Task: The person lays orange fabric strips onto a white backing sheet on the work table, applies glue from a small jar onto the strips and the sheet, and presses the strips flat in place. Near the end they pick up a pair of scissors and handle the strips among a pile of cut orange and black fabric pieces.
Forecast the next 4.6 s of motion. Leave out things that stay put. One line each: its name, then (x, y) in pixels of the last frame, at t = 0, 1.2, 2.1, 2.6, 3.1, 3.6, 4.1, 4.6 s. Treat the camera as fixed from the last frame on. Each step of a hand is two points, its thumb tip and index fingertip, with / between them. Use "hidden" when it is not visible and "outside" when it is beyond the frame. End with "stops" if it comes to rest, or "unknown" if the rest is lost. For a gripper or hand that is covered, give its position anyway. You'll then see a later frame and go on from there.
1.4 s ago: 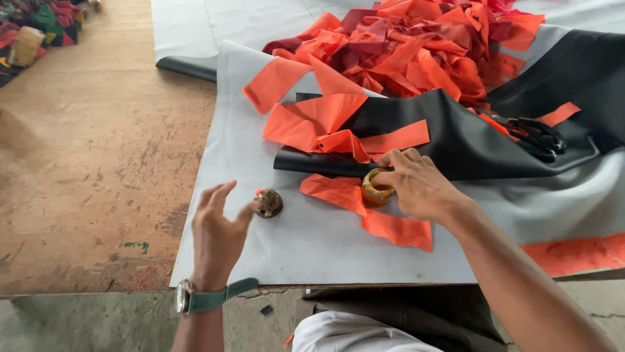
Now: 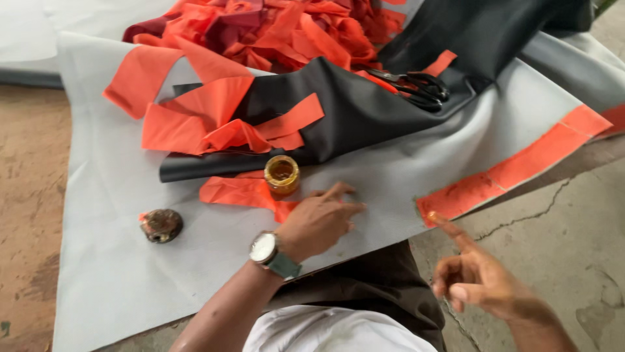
orange fabric strip: (286, 209) (326, 243) (273, 277) (169, 306) (247, 308) (376, 308) (339, 288) (312, 314)
left hand: (352, 230)/(360, 213) (325, 258)/(329, 242) (260, 251)/(253, 250) (119, 295)/(94, 250) (235, 314)/(232, 306) (367, 321)/(350, 281) (336, 275)/(335, 269) (317, 304)/(315, 289)
right hand: (455, 292)/(433, 218) (421, 341)/(403, 266) (353, 216)/(310, 191) (285, 190)/(249, 188) (342, 227)/(308, 204) (397, 298)/(397, 192) outside/(480, 269) (455, 344)/(458, 256)

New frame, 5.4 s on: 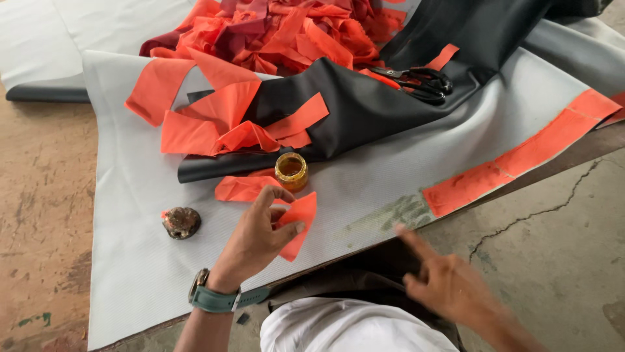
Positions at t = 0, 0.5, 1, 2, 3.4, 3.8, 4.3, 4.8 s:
orange fabric strip: (298, 223) (275, 238) (233, 253) (388, 203) (366, 209) (381, 206) (396, 196) (356, 211)
left hand: (301, 227)/(289, 202) (270, 236)/(268, 218) (242, 248)/(252, 227) (374, 202)/(414, 189) (341, 218)/(386, 191) (352, 214)/(399, 189) (363, 206)/(408, 180) (331, 225)/(371, 192)
right hand: (407, 282)/(403, 223) (372, 212)/(346, 181) (295, 157)/(274, 161) (487, 268)/(460, 203) (385, 290)/(356, 244) (413, 273)/(388, 235) (425, 254)/(402, 205) (400, 279)/(367, 234)

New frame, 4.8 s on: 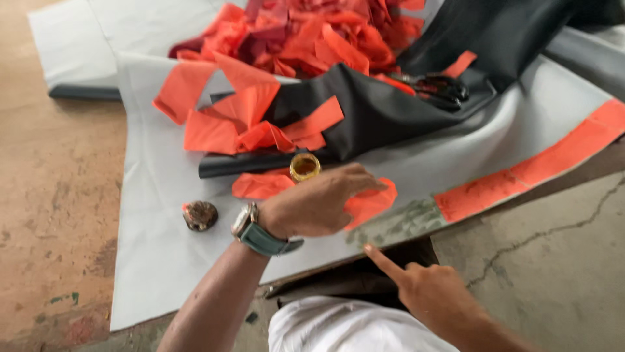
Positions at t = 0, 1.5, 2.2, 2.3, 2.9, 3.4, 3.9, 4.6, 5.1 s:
orange fabric strip: (371, 203) (419, 221) (407, 223) (404, 224) (408, 223) (384, 224) stops
left hand: (346, 218)/(385, 189) (403, 231)/(418, 197) (392, 229)/(376, 196) (382, 232)/(364, 199) (368, 250)/(377, 246) (322, 254)/(324, 246) (357, 241)/(358, 238) (350, 250)/(352, 248) (349, 252)/(349, 239)
right hand: (410, 277)/(379, 232) (456, 210)/(461, 162) (440, 218)/(452, 175) (446, 219)/(456, 174) (449, 202)/(459, 153) (385, 182)/(386, 129) (420, 206)/(419, 160) (458, 183)/(465, 142) (306, 190)/(308, 123)

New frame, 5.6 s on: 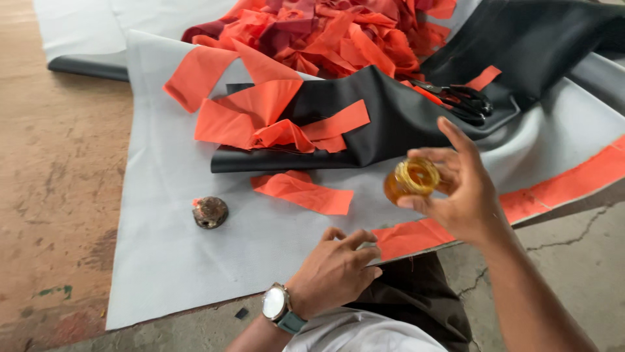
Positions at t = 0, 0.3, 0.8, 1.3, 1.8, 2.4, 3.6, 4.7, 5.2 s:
small glass glue jar: (411, 182) (407, 183) (426, 228) (455, 243) (464, 216) (480, 236) (518, 223) (400, 253) (384, 213)
left hand: (375, 274)/(373, 264) (381, 264)/(379, 261) (379, 289)/(377, 273) (376, 292)/(375, 281) (376, 302)/(378, 290) (380, 307)/(381, 299) (380, 299)/(383, 284) (364, 297)/(373, 295) (354, 301)/(371, 297)
right hand: (405, 204)/(442, 125) (401, 209)/(439, 133) (419, 241)/(454, 186) (442, 257)/(476, 203) (454, 245)/(481, 189) (487, 263)/(524, 210) (510, 250)/(570, 193) (405, 292)/(408, 224) (390, 250)/(403, 187)

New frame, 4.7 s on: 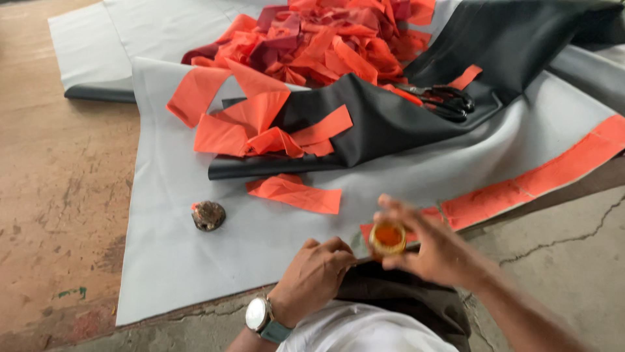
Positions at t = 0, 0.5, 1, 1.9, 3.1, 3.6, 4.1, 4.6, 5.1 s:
small glass glue jar: (388, 238) (370, 202) (382, 212) (396, 234) (418, 218) (444, 218) (462, 187) (436, 206) (506, 199)
left hand: (345, 266)/(354, 265) (337, 271)/(352, 267) (338, 271)/(349, 264) (326, 267)/(334, 263) (353, 271)/(357, 267) (364, 275)/(372, 268) (359, 264)/(360, 263) (389, 259)/(395, 259) (400, 264)/(407, 253)
right hand: (382, 262)/(380, 200) (367, 225)/(373, 168) (369, 236)/(381, 173) (374, 258)/(384, 209) (406, 239)/(428, 185) (412, 242)/(433, 189) (433, 202)/(461, 138) (434, 224)/(435, 175) (479, 222)/(515, 164)

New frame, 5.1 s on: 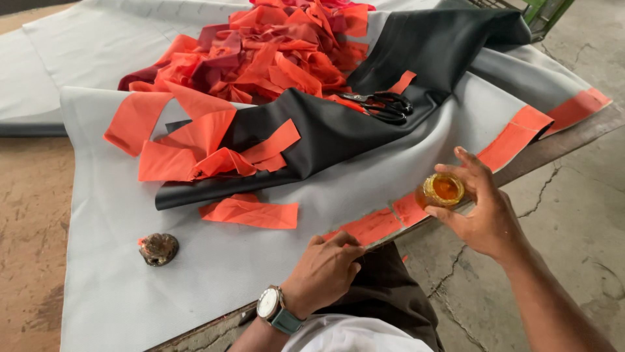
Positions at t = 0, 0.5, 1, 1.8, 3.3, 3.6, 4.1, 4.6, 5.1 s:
small glass glue jar: (440, 193) (430, 178) (419, 213) (412, 201) (397, 194) (358, 185) (340, 193) (339, 186) (339, 186)
orange fabric strip: (251, 213) (251, 213) (251, 213) (251, 213) (251, 213) (251, 213) (282, 216) (268, 245) (279, 253)
left hand: (357, 267)/(362, 255) (360, 272)/(363, 260) (361, 273)/(363, 260) (363, 274)/(365, 259) (361, 300)/(365, 254) (261, 243)/(255, 227) (262, 220)/(267, 217) (272, 237)/(268, 233) (240, 286)/(235, 275)
right hand: (422, 216)/(442, 160) (412, 205)/(425, 154) (419, 230)/(420, 186) (408, 216)/(424, 158) (391, 210)/(416, 149) (352, 202)/(366, 141) (339, 222)/(355, 151) (303, 234)/(314, 171) (297, 242)/(293, 196)

